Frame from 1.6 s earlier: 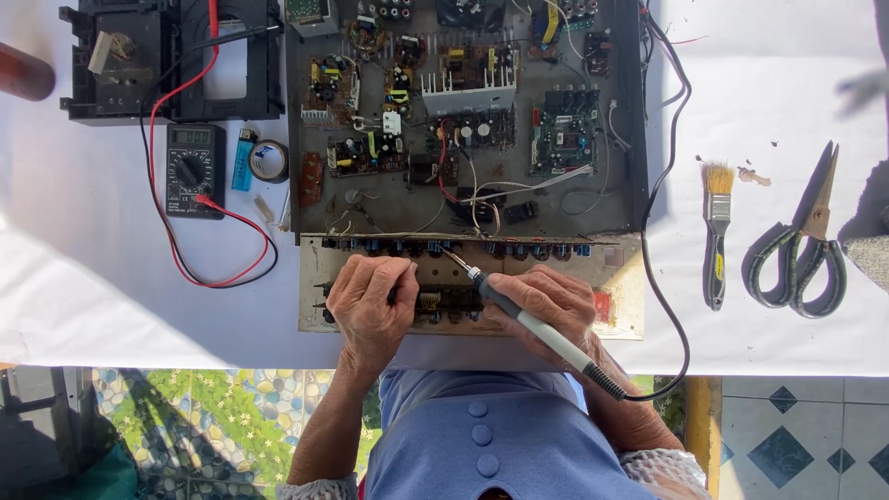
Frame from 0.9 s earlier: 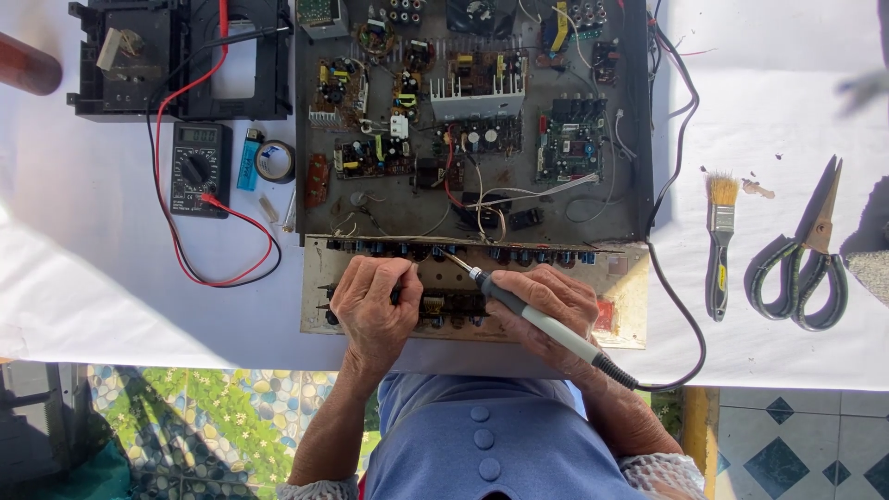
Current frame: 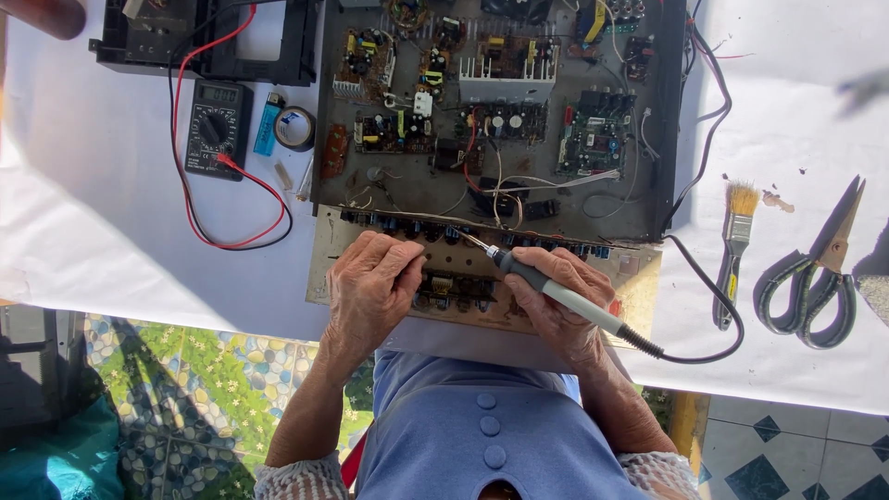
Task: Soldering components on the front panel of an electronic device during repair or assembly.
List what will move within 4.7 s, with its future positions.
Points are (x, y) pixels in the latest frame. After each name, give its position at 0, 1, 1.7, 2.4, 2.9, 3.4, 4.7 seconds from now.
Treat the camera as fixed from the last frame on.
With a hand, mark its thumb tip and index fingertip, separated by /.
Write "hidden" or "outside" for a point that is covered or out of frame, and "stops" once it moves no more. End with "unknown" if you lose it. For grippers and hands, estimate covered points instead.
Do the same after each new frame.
grey and white soldering iron: (563, 294) (560, 290) (558, 288) (559, 287) (643, 314) (604, 241) (614, 102)
open metal amplifier chassis: (493, 153) (493, 153) (493, 153) (493, 153) (493, 153) (494, 141) (500, 79)
thin solder wire: (428, 251) (418, 240) (427, 239) (428, 239) (429, 236) hidden (413, 110)
left hand: (420, 250)/(420, 253) (405, 241)/(407, 245) (411, 237)/(412, 248) (410, 238)/(413, 245) (408, 235)/(412, 238) (410, 227)/(410, 232) (397, 105)/(398, 111)
right hand: (506, 270)/(516, 250) (509, 266)/(518, 250) (508, 266)/(520, 250) (511, 263)/(522, 248) (593, 285)/(596, 266) (589, 245)/(596, 221) (598, 103)/(611, 101)

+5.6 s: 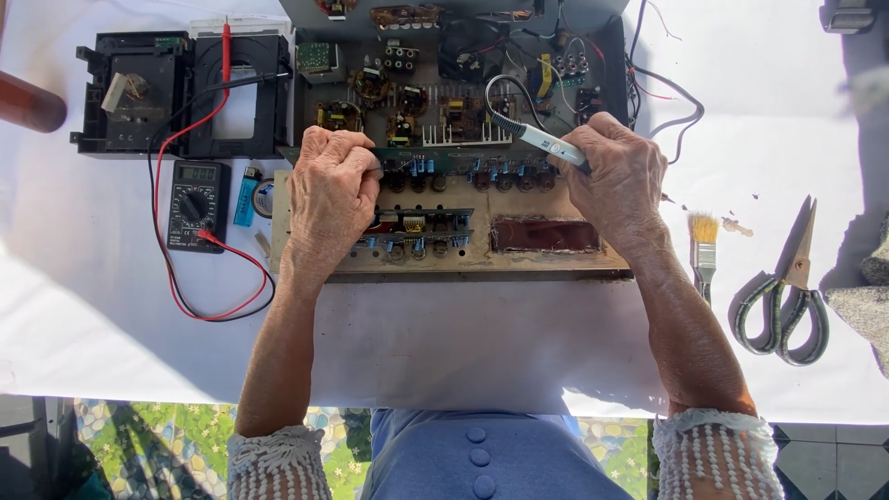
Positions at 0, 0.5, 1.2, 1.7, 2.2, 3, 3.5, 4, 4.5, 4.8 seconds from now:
grey and white soldering iron: (567, 151) (753, 146) (643, 246) (543, 240) (532, 228) (522, 222) (523, 221) (524, 215) stops
thin solder wire: hidden hidden (414, 249) (409, 244) (423, 232) (429, 228) (427, 228) (424, 226) stops
left hand: (373, 169)/(374, 171) (370, 186)/(364, 193) (396, 247)/(396, 255) (382, 242)/(385, 256) (393, 238)/(393, 248) (392, 239)/(394, 249) (390, 237)/(393, 248) (397, 240)/(393, 245) stops
right hand: (550, 148)/(559, 151) (699, 135)/(677, 154) (648, 252)/(565, 227) (471, 257)/(475, 224) (464, 242)/(465, 214) (455, 238)/(461, 209) (456, 237)/(461, 207) (461, 232)/(464, 203) (462, 229)/(470, 194) (463, 223)/(470, 194)

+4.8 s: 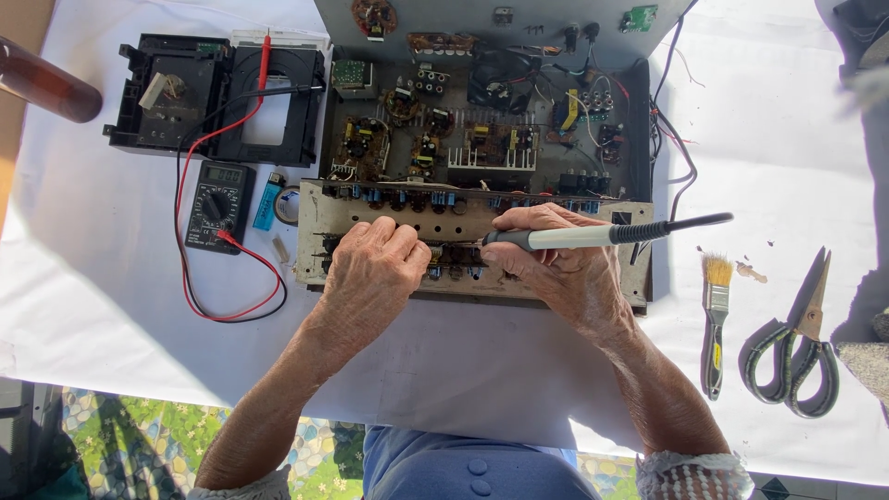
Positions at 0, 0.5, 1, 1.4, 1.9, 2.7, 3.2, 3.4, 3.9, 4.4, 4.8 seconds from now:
grey and white soldering iron: (550, 239) (550, 238) (550, 237) (552, 242) (549, 242) (540, 258) (552, 255) (566, 249) (493, 244) (471, 242) (474, 243)
thin solder wire: (438, 244) (436, 245) (435, 244) (436, 246) (437, 248) (437, 246) (437, 245) (428, 243) (365, 247) (372, 241) (373, 242)
left hand: (413, 251)/(407, 257) (415, 251)/(408, 257) (411, 254)/(405, 258) (413, 256)/(408, 258) (415, 253)/(408, 260) (413, 255)/(406, 262) (412, 249)/(409, 258) (398, 252)/(401, 258) (336, 255)/(340, 263) (347, 258)/(349, 256) (348, 258)/(348, 254)
right hand: (487, 246)/(496, 217) (488, 248)/(497, 220) (490, 246)/(498, 223) (489, 248)/(497, 223) (487, 249)/(494, 221) (478, 267)/(481, 234) (488, 261)/(494, 232) (502, 252)/(502, 225) (438, 254)/(434, 231) (425, 252)/(419, 227) (424, 252)/(419, 226)

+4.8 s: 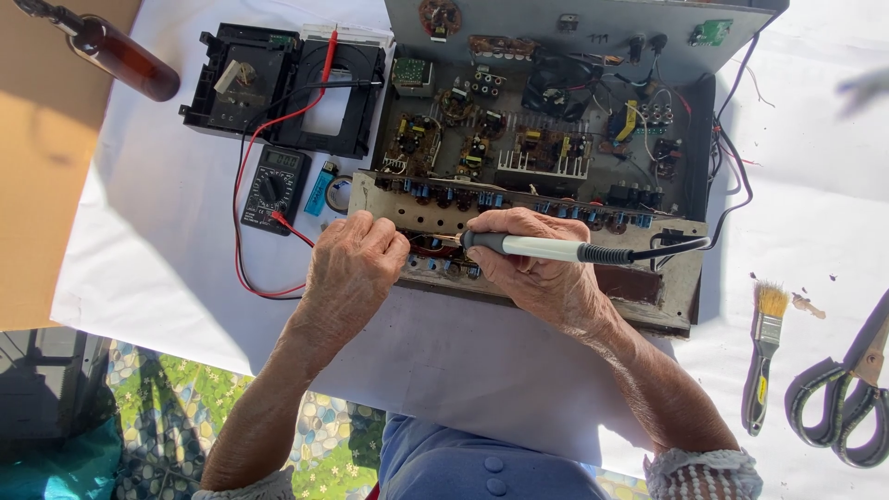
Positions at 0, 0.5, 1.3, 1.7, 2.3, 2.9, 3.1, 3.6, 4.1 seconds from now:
grey and white soldering iron: (522, 246) (517, 248) (508, 251) stops

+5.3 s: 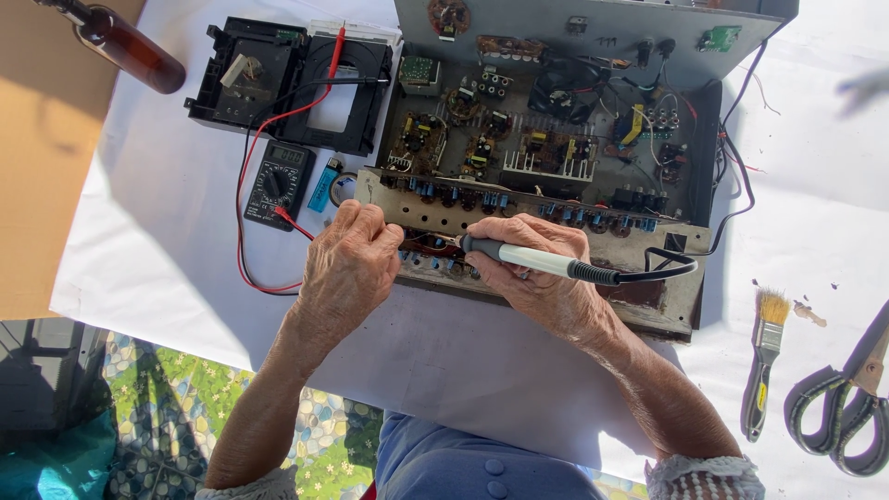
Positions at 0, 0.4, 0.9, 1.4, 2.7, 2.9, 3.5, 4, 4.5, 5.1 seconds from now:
grey and white soldering iron: (518, 254) (519, 253) (520, 252) (523, 248) (488, 253) (468, 249) stops
thin solder wire: (415, 236) (406, 239) (406, 232) (410, 230) (363, 230) (366, 231) (374, 221) stops
left hand: (389, 243)/(389, 248) (380, 242)/(380, 246) (381, 233)/(385, 240) (389, 225)/(392, 231) (344, 229)/(347, 232) (344, 231)/(349, 234) (350, 221)/(356, 226) (359, 216)/(360, 228) stops
right hand: (468, 251)/(468, 226) (468, 250)/(470, 224) (468, 251)/(467, 224) (470, 248)/(472, 220) (433, 248)/(435, 223) (415, 243)/(417, 225) stops

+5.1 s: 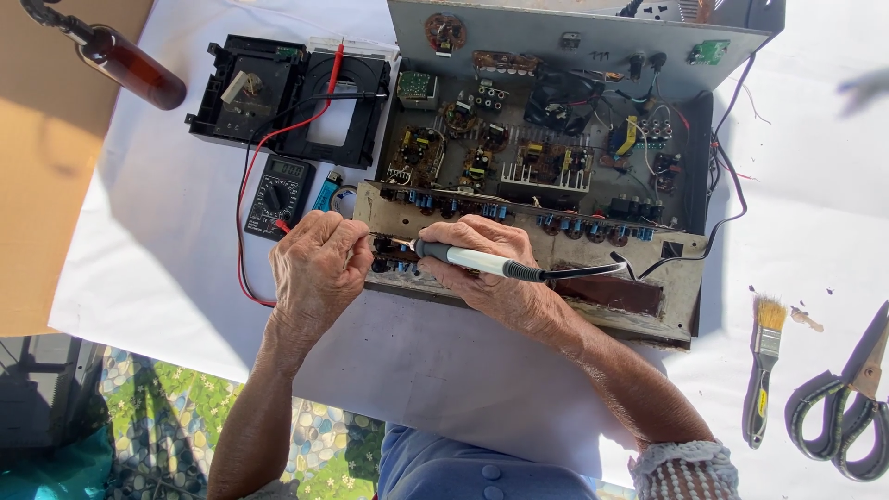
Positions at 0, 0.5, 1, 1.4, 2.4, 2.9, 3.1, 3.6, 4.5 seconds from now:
thin solder wire: (381, 235) (379, 235) (376, 235) (376, 235) (379, 235) (378, 235) (378, 234) (373, 242) (358, 254)
left hand: (358, 233)/(364, 240) (355, 234)/(360, 241) (351, 236)/(358, 242) (353, 235)/(360, 241) (357, 236)/(362, 244) (358, 235)/(363, 244) (358, 237)/(362, 246) (353, 243)/(358, 252) (336, 245)/(344, 252)

